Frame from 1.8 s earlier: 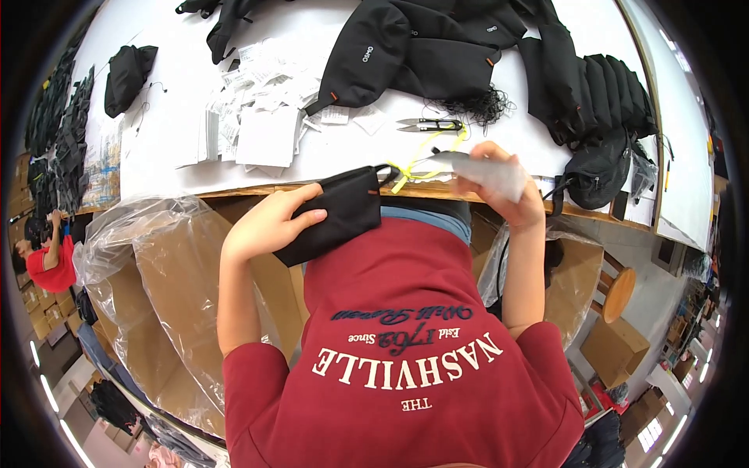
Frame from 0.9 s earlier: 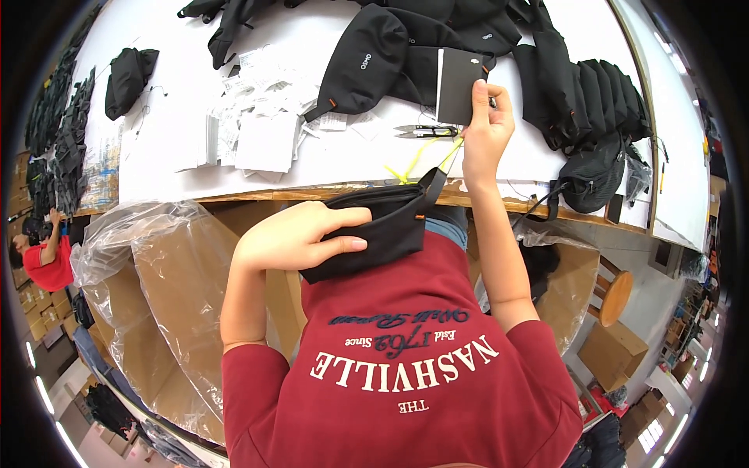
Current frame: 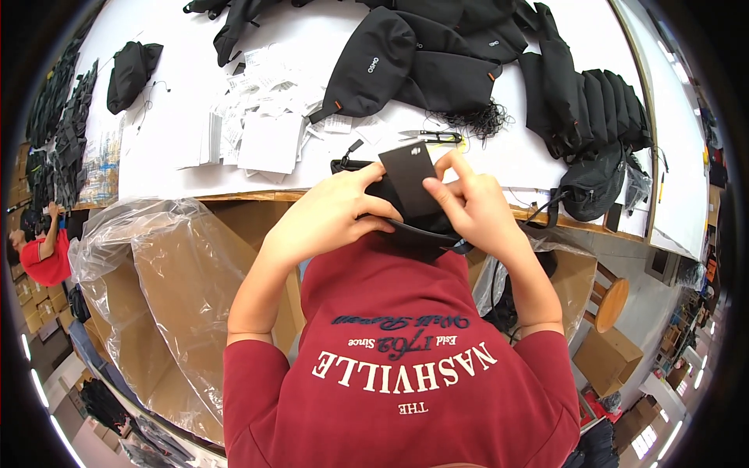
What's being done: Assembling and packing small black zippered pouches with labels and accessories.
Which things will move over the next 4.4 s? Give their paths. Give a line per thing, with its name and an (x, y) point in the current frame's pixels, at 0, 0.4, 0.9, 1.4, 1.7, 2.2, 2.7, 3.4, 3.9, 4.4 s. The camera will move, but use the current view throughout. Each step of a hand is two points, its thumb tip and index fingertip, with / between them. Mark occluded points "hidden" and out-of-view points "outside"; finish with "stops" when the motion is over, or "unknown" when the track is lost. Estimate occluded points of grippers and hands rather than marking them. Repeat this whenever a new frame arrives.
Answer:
black zippered pouch: (396, 213) (402, 214) (392, 209) (392, 192) (395, 182) (394, 140) (384, 158) (360, 154) (348, 139) (355, 141)
black and white hang tag: (411, 179) (411, 194) hidden hidden hidden hidden hidden hidden hidden hidden
small white label: (370, 130) (370, 130) (369, 128) (361, 101) (357, 120) hidden hidden hidden hidden hidden
left hand: (381, 233)/(394, 221) (394, 225)/(407, 213) (378, 130)/(383, 119) (380, 114)/(371, 104) (371, 135)/(371, 126) (367, 151)/(358, 120) (387, 159)/(387, 137) (357, 138)/(368, 134) (340, 128)/(351, 120) (341, 127)/(353, 120)
right hand: (430, 184)/(443, 178) (434, 212)/(450, 207) (424, 249)/(451, 239) (437, 228)/(449, 219) (438, 221)/(454, 215) (428, 195)/(442, 187) (441, 166)/(450, 166) (407, 208)/(409, 200) (417, 195)/(415, 188) (409, 199)/(411, 179)

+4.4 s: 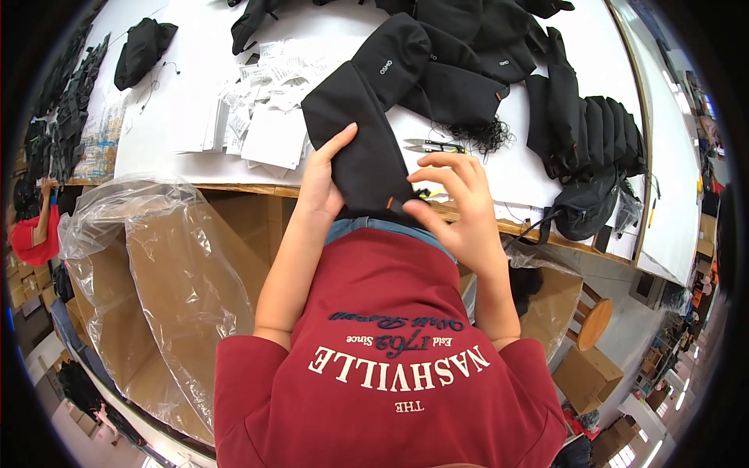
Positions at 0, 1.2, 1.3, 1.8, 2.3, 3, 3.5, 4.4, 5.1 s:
black zippered pouch: (362, 143) (402, 180) (407, 182) (629, 109) (584, 112) stops
black and white hang tag: (274, 136) (274, 136) (274, 136) (274, 136) (274, 136) (287, 124) (317, 133) (378, 155) (384, 162)
thin black tag string: hidden hidden hidden hidden hidden (495, 142) (498, 145) (587, 152) (601, 147)
left hand: (351, 128)/(362, 123) (354, 165)/(354, 152) (362, 174)/(366, 153) (281, 145)/(252, 118) (299, 152)/(265, 119) (303, 143)/(273, 115) unknown
right hand: (412, 204)/(417, 185) (470, 181)/(466, 163) (474, 186)/(469, 167) (626, 148)/(639, 146) (572, 141)/(587, 128) (495, 149)/(502, 147) (499, 149)/(504, 152) (600, 143)/(598, 144) (607, 139)/(618, 132)

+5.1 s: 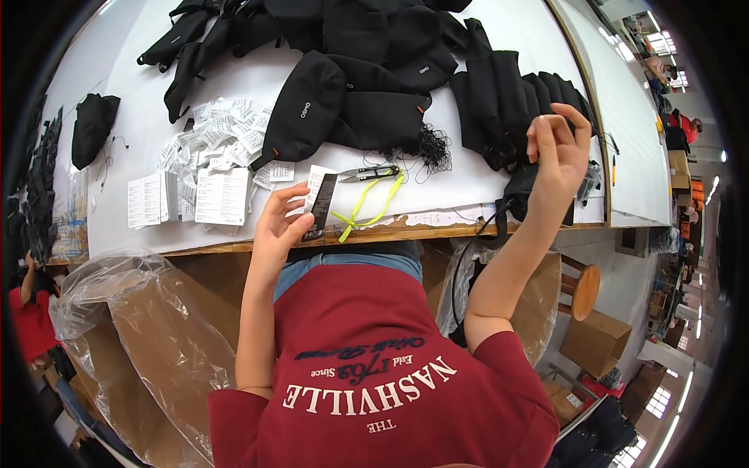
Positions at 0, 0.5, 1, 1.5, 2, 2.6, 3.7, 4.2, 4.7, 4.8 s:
black and white hang tag: (318, 202) (352, 212) (346, 214) (346, 224) (350, 220) (343, 256) (337, 235) (340, 235) (342, 236) (355, 228)
black zippered pouch: (304, 108) (304, 108) (304, 108) (304, 108) (304, 108) (304, 108) (323, 124) (330, 160) (326, 161) (323, 162)
thin black tag string: (532, 129) (377, 189) (364, 196) (366, 197) (365, 204) (352, 230) (347, 225) (347, 226) (352, 219) (360, 223)
left hand: (312, 217)/(307, 188) (346, 237)/(334, 185) (341, 227)/(341, 208) (340, 227)/(337, 212) (345, 233)/(346, 216) (344, 231)/(344, 232) (318, 190)/(311, 197) (338, 226)/(340, 218) (317, 218)/(317, 216) (337, 226)/(336, 224)
right hand: (538, 119)/(548, 108) (382, 211)/(388, 173) (365, 207)/(372, 180) (368, 205)/(376, 183) (368, 209)/(372, 197) (356, 234)/(362, 226) (349, 235)/(350, 233) (351, 230)/(350, 223) (387, 215)/(386, 210) (383, 220)/(381, 214)

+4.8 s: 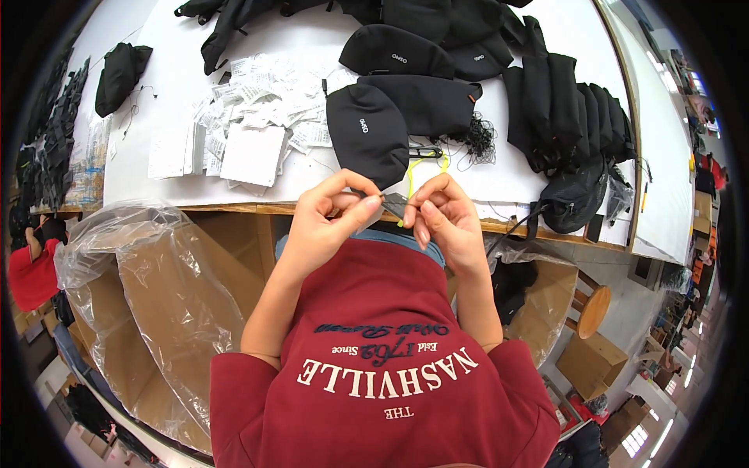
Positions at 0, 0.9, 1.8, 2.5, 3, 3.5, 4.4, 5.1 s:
black and white hang tag: (392, 206) (390, 208) hidden hidden hidden (404, 245) (417, 240) (474, 155)
black zippered pouch: (367, 133) (365, 139) (367, 138) (376, 147) (394, 138) (378, 188) (339, 157) (333, 181)
thin black tag string: (398, 201) (392, 215) (383, 222) hidden hidden hidden (407, 185) (417, 158)
left hand: (374, 202)/(373, 199) (384, 222)/(378, 223) (388, 231)/(381, 231) (414, 256)/(412, 251) (394, 219)/(399, 194) (361, 205)/(375, 189) (336, 178)/(325, 168) (339, 202)/(333, 190)
right hand: (423, 202)/(421, 195) (402, 208)/(394, 189) (395, 221)/(385, 197) (386, 175)/(394, 137) (400, 188)/(404, 141) (410, 215)/(395, 170) (406, 216)/(399, 186) (481, 147)/(473, 130)

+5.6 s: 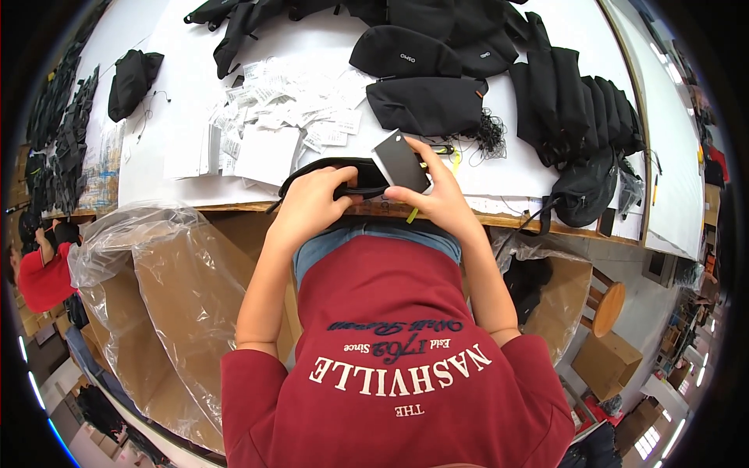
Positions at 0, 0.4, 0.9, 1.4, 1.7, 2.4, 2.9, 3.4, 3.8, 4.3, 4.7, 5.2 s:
black and white hang tag: (401, 164) (480, 131) (425, 124) (366, 184) hidden hidden hidden hidden hidden hidden hidden hidden
black zippered pouch: (339, 178) (347, 177) (355, 179) (349, 181) (349, 182) (360, 176) (337, 173) (335, 158) (330, 155) (395, 199) (369, 183) (383, 204)
small white label: hidden hidden (325, 131) (325, 131) (320, 127) (357, 178) hidden hidden hidden hidden hidden hidden
left hand: (353, 198)/(348, 184) (352, 197)/(348, 185) (356, 196)/(352, 184) (356, 195)/(352, 182) (330, 126)/(328, 112) (350, 180)/(345, 163) (336, 188)/(333, 160) (321, 166)/(334, 147) (314, 159)/(325, 142) (402, 207)/(406, 172) (371, 173)/(381, 161) (388, 207)/(392, 176)
right hand: (389, 191)/(400, 146) (482, 130)/(466, 121) (432, 136)/(439, 123) (377, 181)/(373, 169) (383, 196)/(383, 174) (388, 191)/(384, 180) (384, 211)/(378, 191) (424, 199)/(424, 190) (425, 214)/(433, 210) (439, 142)/(442, 123) (429, 157)/(437, 153) (429, 173)/(433, 140)

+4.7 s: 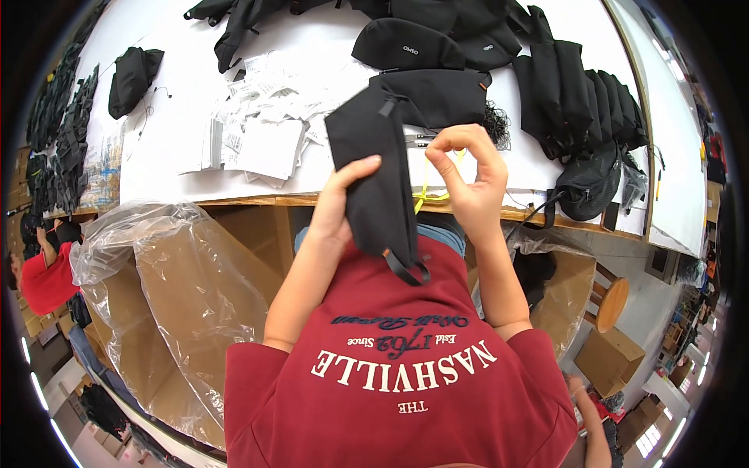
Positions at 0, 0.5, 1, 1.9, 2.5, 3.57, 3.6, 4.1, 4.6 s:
black zippered pouch: (373, 175) (387, 196) (387, 195) (340, 162) (329, 154) (326, 157) (326, 157) (355, 151) (385, 208)
left hand: (375, 165)/(385, 154) (393, 199)/(396, 168) (392, 196)/(393, 168) (323, 141)/(345, 146) (318, 133)/(331, 140) (308, 138)/(330, 137) (308, 138)/(329, 136) (320, 149)/(346, 139) (327, 191)/(325, 169)
right hand: (433, 149)/(441, 145) (433, 165)/(437, 132) (441, 142)/(443, 135) (384, 238)/(381, 231) (388, 227)/(388, 209) (386, 224)/(382, 211) (385, 225)/(382, 212) (401, 203)/(374, 163) (449, 217)/(447, 188)

